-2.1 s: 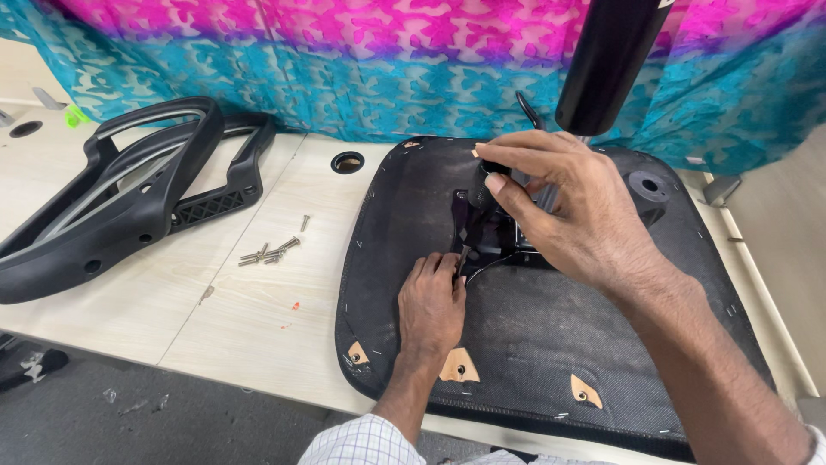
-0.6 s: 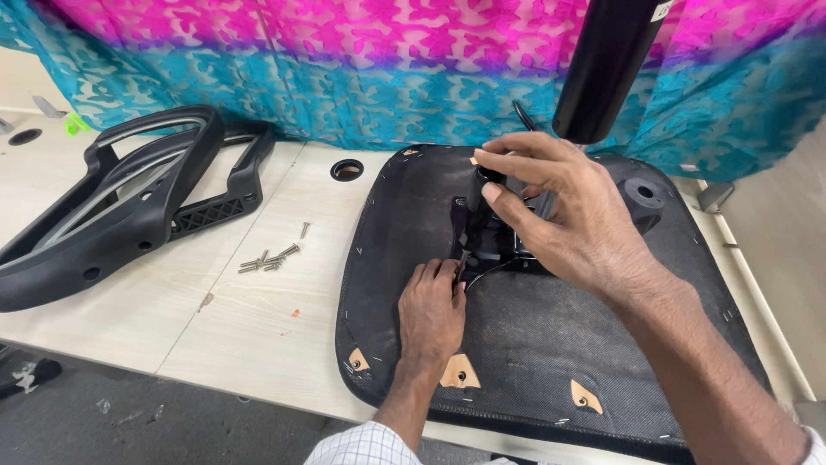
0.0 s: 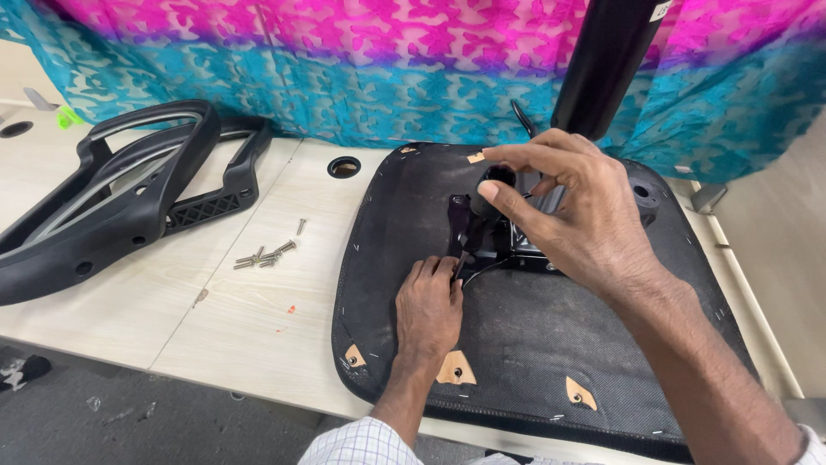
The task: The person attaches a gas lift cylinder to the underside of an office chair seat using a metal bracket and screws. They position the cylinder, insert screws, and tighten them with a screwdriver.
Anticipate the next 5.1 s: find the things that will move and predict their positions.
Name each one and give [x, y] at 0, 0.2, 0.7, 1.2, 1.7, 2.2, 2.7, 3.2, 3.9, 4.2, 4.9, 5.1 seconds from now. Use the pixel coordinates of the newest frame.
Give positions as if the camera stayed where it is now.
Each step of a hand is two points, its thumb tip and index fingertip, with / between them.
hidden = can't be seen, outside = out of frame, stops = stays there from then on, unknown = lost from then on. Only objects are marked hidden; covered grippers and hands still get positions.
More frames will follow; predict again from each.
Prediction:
right hand: [489, 196]/[490, 173] [484, 196]/[480, 172] [480, 197]/[480, 168] [481, 203]/[486, 173] [480, 200]/[481, 168] [479, 200]/[474, 174] [477, 197]/[473, 166] [480, 201]/[474, 170] [479, 197]/[472, 168] [477, 200]/[477, 169] [480, 199]/[478, 178] [480, 197]/[475, 172]

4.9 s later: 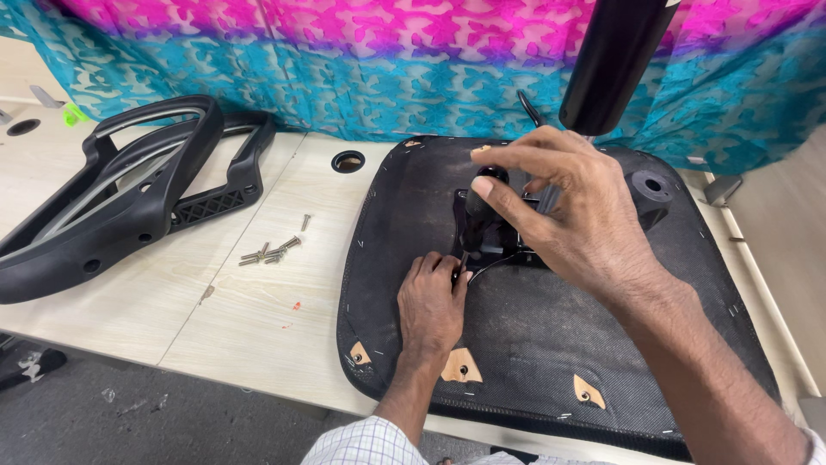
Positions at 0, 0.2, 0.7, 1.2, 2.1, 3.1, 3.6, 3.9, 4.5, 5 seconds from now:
right hand: [484, 192]/[482, 171] [484, 190]/[478, 164] [487, 192]/[479, 165] [493, 193]/[485, 167] [477, 198]/[476, 164] [483, 188]/[481, 163] [483, 197]/[468, 165] [480, 199]/[459, 167] [464, 202]/[458, 167] [471, 186]/[482, 150]

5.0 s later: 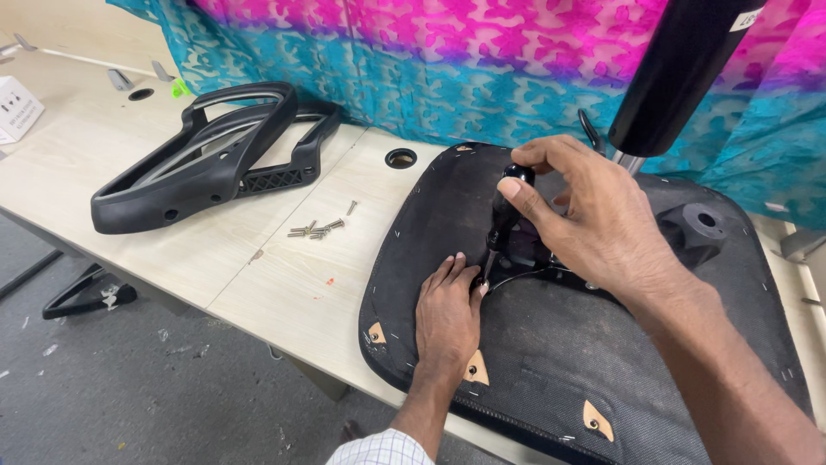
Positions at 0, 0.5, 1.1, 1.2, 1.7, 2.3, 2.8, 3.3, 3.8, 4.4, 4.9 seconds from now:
black-handled screwdriver: [502, 222] [498, 222] [503, 224] [502, 224] [512, 227] [510, 225] [519, 234] [513, 220] [428, 235] [410, 257] [414, 266]
silver screw: [484, 287] [483, 285] [485, 286] [485, 285] [486, 286] [484, 286] [478, 288] [504, 292] stops
left hand: [482, 284]/[474, 271] [479, 285]/[478, 274] [479, 288]/[479, 276] [479, 287]/[479, 276] [479, 289]/[480, 275] [479, 290]/[480, 277] [467, 284]/[463, 269] [340, 266]/[328, 251] [321, 251]/[309, 241] [328, 245]/[316, 251] [327, 248]/[317, 252]
right hand: [506, 195]/[524, 162] [501, 207]/[502, 163] [504, 196]/[523, 161] [503, 196]/[523, 163] [498, 192]/[555, 190] [499, 198]/[515, 168] [505, 194]/[541, 177] [482, 170]/[501, 181] [397, 232]/[410, 224] [377, 255]/[396, 253] [384, 265]/[402, 260]

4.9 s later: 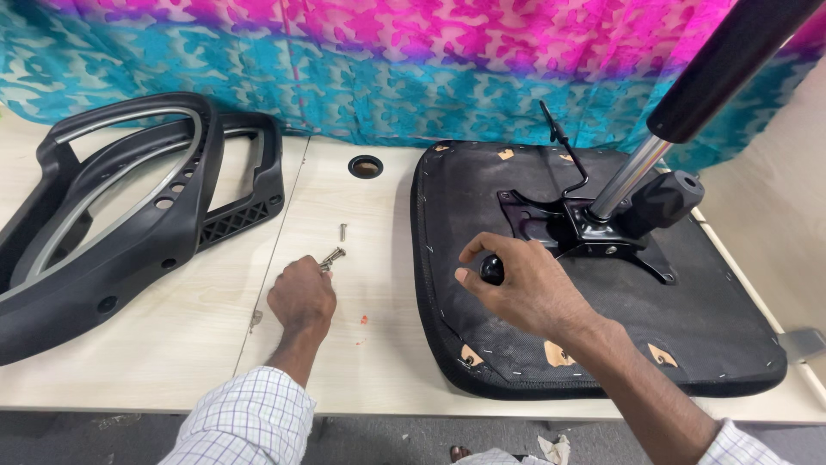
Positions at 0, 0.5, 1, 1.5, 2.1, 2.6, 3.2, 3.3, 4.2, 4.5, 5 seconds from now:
black-handled screwdriver: [493, 271] [485, 275] [535, 257] [711, 207] [724, 185] [688, 180] [736, 163] [813, 142] outside outside [776, 92]
silver screw: [323, 267] [341, 257] [489, 248] [555, 215] [549, 196] [520, 200] [514, 213] [514, 215] [513, 208] [508, 198] [514, 193]
left hand: [330, 276]/[318, 283] [362, 262]/[358, 265] [482, 240]/[481, 249] [550, 203]/[554, 199] [562, 196]/[551, 187] [530, 204]/[523, 197] [525, 217]/[518, 210] [524, 217]/[517, 210] [522, 210]/[514, 203] [516, 201]/[510, 193] [520, 197]/[515, 185]
right hand: [465, 278]/[470, 268] [452, 282]/[457, 265] [499, 263]/[506, 251] [682, 204]/[680, 180] [710, 177]/[702, 140] [671, 182]/[668, 134] [708, 157]/[724, 89] [772, 127]/outside outside outside [782, 33]/outside

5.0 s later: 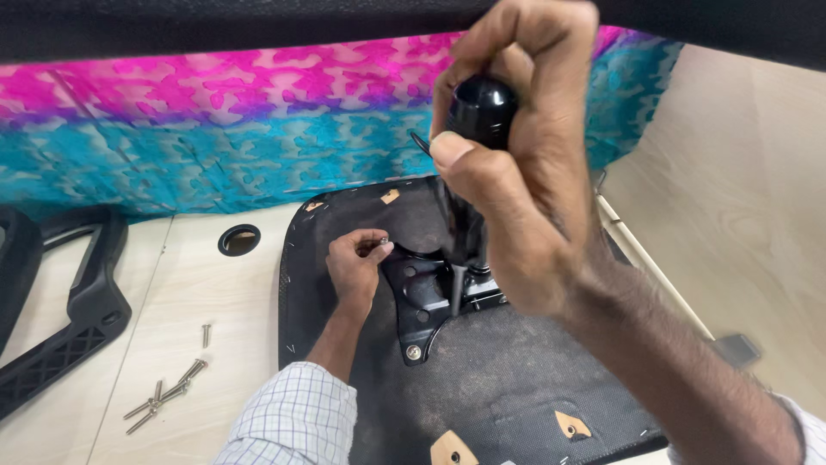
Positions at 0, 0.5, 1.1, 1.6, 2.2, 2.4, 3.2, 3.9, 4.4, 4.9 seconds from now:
black-handled screwdriver: [470, 187] [415, 183] [403, 201] [400, 197] [398, 191] stops
right hand: [438, 128]/[470, 38] [380, 185]/[392, 129] [381, 185]/[442, 93] [385, 195]/[469, 38] [387, 190]/[457, 39] [378, 182]/[456, 32] [382, 187]/[393, 145] [383, 188]/[389, 148] [374, 194]/[386, 149] [385, 162]/[393, 128]

